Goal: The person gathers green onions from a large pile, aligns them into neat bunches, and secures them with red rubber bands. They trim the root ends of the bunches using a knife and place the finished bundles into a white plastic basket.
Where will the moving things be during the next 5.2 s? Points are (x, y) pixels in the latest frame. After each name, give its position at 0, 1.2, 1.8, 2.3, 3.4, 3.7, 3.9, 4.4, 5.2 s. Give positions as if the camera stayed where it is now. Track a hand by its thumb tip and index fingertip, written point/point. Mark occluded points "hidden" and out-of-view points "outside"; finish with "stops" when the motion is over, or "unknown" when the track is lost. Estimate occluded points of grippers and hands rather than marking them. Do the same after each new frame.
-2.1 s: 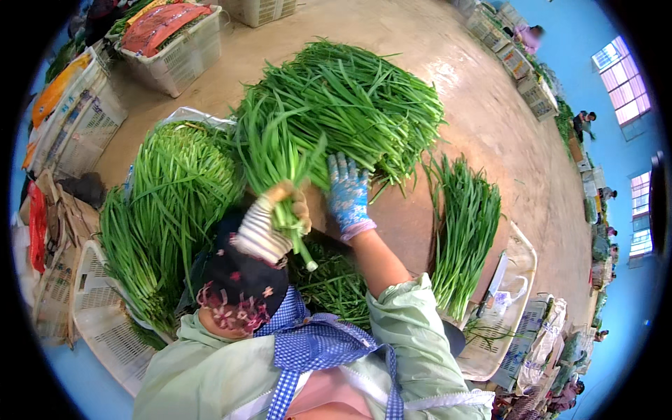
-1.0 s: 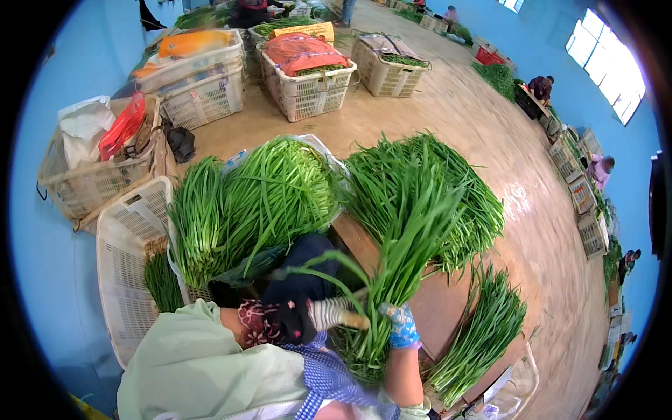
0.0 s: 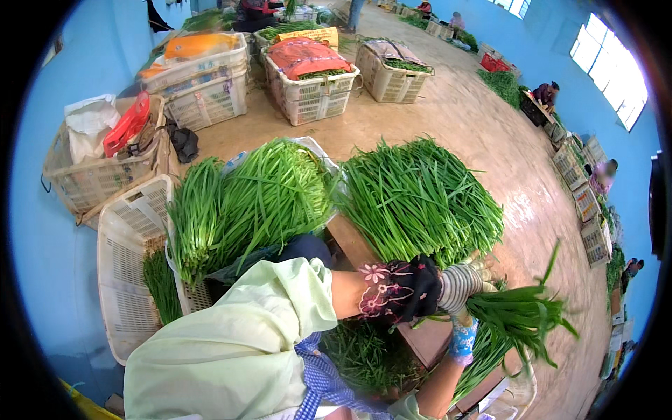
handful of green onions: (509, 310) (381, 240) (381, 243) (371, 239) (353, 229) (356, 227) (360, 224) (389, 369) (379, 346)
left hand: (464, 313)/(493, 286) (397, 262)/(405, 269) (396, 261)/(404, 267) (387, 255)/(395, 260) (370, 237)/(380, 246) (373, 240)/(382, 245) (382, 238)/(391, 246) (422, 358)/(434, 354) (362, 347)/(393, 342)
right hand: (456, 308)/(463, 298) (419, 345)/(419, 336) (411, 346)/(412, 338) (410, 347)/(409, 339) (403, 349)/(404, 340) (400, 348)/(401, 341) (400, 348)/(400, 340) (414, 356)/(412, 344) (400, 344)/(387, 335)

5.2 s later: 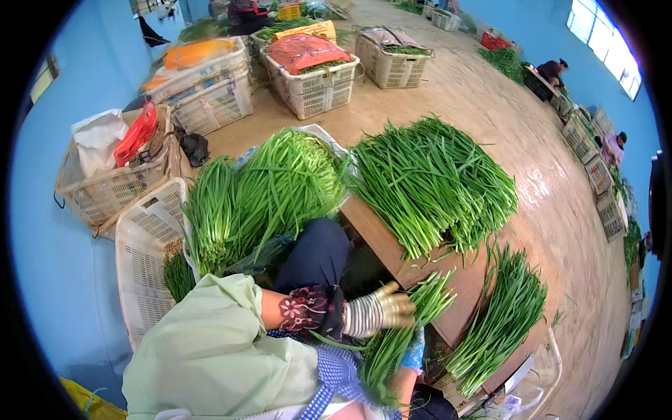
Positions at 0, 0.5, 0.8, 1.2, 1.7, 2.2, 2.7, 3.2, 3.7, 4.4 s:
handful of green onions: (401, 328) (409, 323) (409, 323) (407, 322) (406, 311) (375, 275) (362, 285) (328, 258) (327, 264) (335, 276)
left hand: (383, 328)/(413, 320) (415, 333)/(417, 340) (409, 336)/(409, 342) (405, 340)/(407, 346) (399, 328)/(398, 324) (349, 293)/(351, 290) (338, 305)/(342, 300) (303, 270)/(302, 273) (303, 274)/(303, 277) (311, 292)/(317, 289)
right hand: (422, 324)/(408, 315) (420, 321)/(421, 314) (427, 322)/(427, 313) (417, 328)/(416, 321) (437, 325)/(440, 316) (421, 304)/(421, 296) (411, 308)/(416, 308) (390, 328)/(403, 326) (402, 325)/(421, 320) (398, 307)/(406, 297)

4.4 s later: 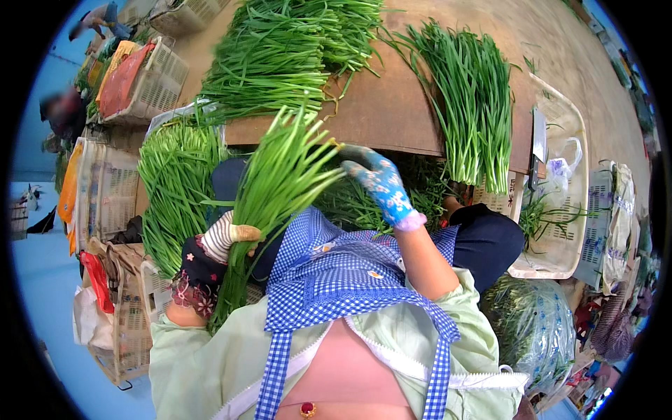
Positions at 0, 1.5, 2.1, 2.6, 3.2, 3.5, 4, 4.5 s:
handful of green onions: (265, 199) (283, 219) (284, 218) (272, 219) (280, 219) (288, 218) (282, 222) (282, 229)
left hand: (257, 234)/(267, 224) (270, 245)/(286, 238) (278, 254)/(289, 232) (268, 254)/(274, 225) (267, 257)/(274, 229) (267, 253)/(275, 223) (262, 261)/(270, 235) (264, 267)/(281, 248)
right hand: (346, 168)/(347, 153) (344, 189)/(345, 186) (339, 178)/(337, 180) (404, 184)/(408, 164) (404, 188)/(406, 180) (336, 184)/(344, 175) (366, 198)/(359, 171) (355, 185)/(347, 184)

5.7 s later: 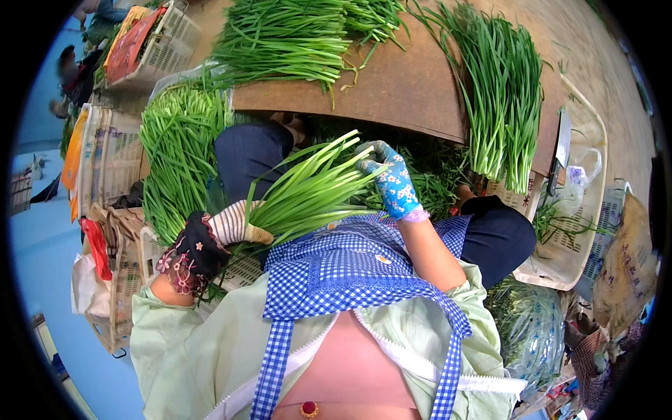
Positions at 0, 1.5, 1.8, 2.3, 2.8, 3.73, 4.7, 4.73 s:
handful of green onions: (292, 205) (289, 208) (284, 204) (292, 197) (282, 199) (290, 194) (268, 189) (267, 186)
left hand: (272, 243)/(286, 216) (260, 246)/(279, 222) (259, 244)/(286, 218) (279, 237)/(296, 208) (266, 233)/(283, 218) (268, 233)/(284, 203) (254, 226)/(264, 218) (256, 225)/(265, 219)
right hand: (361, 163)/(358, 152) (342, 167)/(330, 170) (373, 145)/(363, 146) (350, 164)/(353, 166) (411, 151)/(417, 149) (418, 161)/(411, 164) (395, 178)/(396, 146) (377, 186)/(371, 155)

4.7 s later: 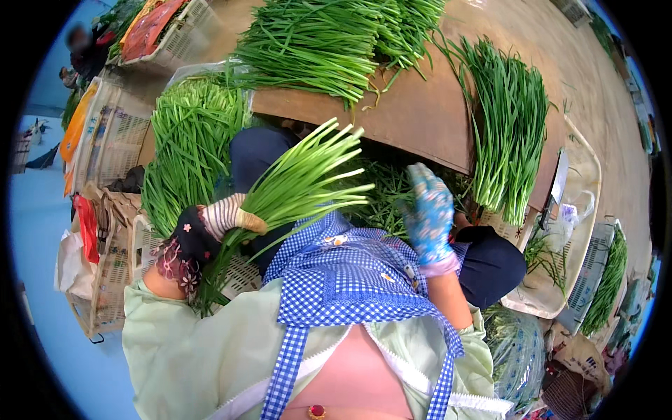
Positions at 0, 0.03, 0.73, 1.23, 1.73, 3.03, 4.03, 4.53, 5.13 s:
handful of green onions: (281, 194) (281, 191) (419, 99) (435, 124) (437, 129) (451, 126) (515, 125) hidden hidden
large bunch of sorted green onions: (508, 126) (508, 126) (508, 126) (508, 126) (508, 126) (508, 126) (508, 126) (519, 131) (472, 114)
left hand: (263, 229)/(273, 222) (266, 229)/(274, 224) (344, 166)/(360, 159) (437, 179)/(440, 185) (429, 174)/(432, 187) (191, 167)/(200, 160) (464, 169)/(444, 134) (516, 164)/(484, 116) (472, 152)/(435, 103)
right hand: (405, 200)/(410, 170) (387, 206)/(387, 176) (392, 163)/(387, 146) (450, 137)/(440, 133) (421, 195)/(433, 186) (446, 209)/(452, 198) (501, 181)/(526, 174) (535, 180)/(541, 180) (468, 155)/(469, 141)

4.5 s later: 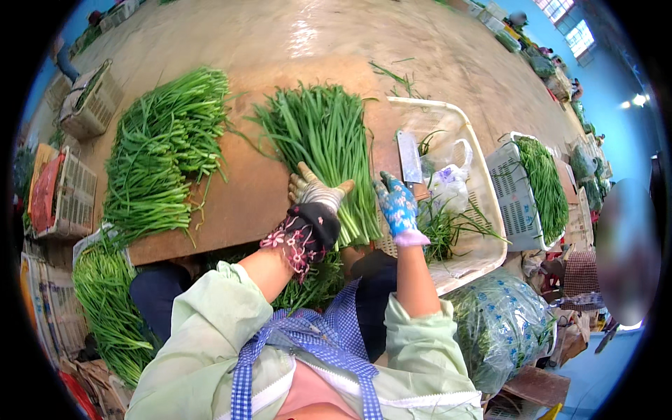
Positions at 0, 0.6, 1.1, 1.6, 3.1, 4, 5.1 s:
large bunch of sorted green onions: (328, 157) (278, 176) (285, 182) (281, 181) (303, 197) (313, 197) (273, 207)
left hand: (348, 184)/(296, 165) (300, 205)/(249, 185) (300, 196)/(245, 181) (293, 196)/(239, 180) (286, 199)/(265, 181) (285, 203)/(270, 190) (272, 313)/(274, 278)
right hand: (373, 184)/(384, 176) (304, 206)/(299, 193) (317, 302)/(303, 298) (344, 241)/(336, 237) (380, 319)/(381, 318) (376, 294)/(383, 289) (366, 262)/(363, 255)

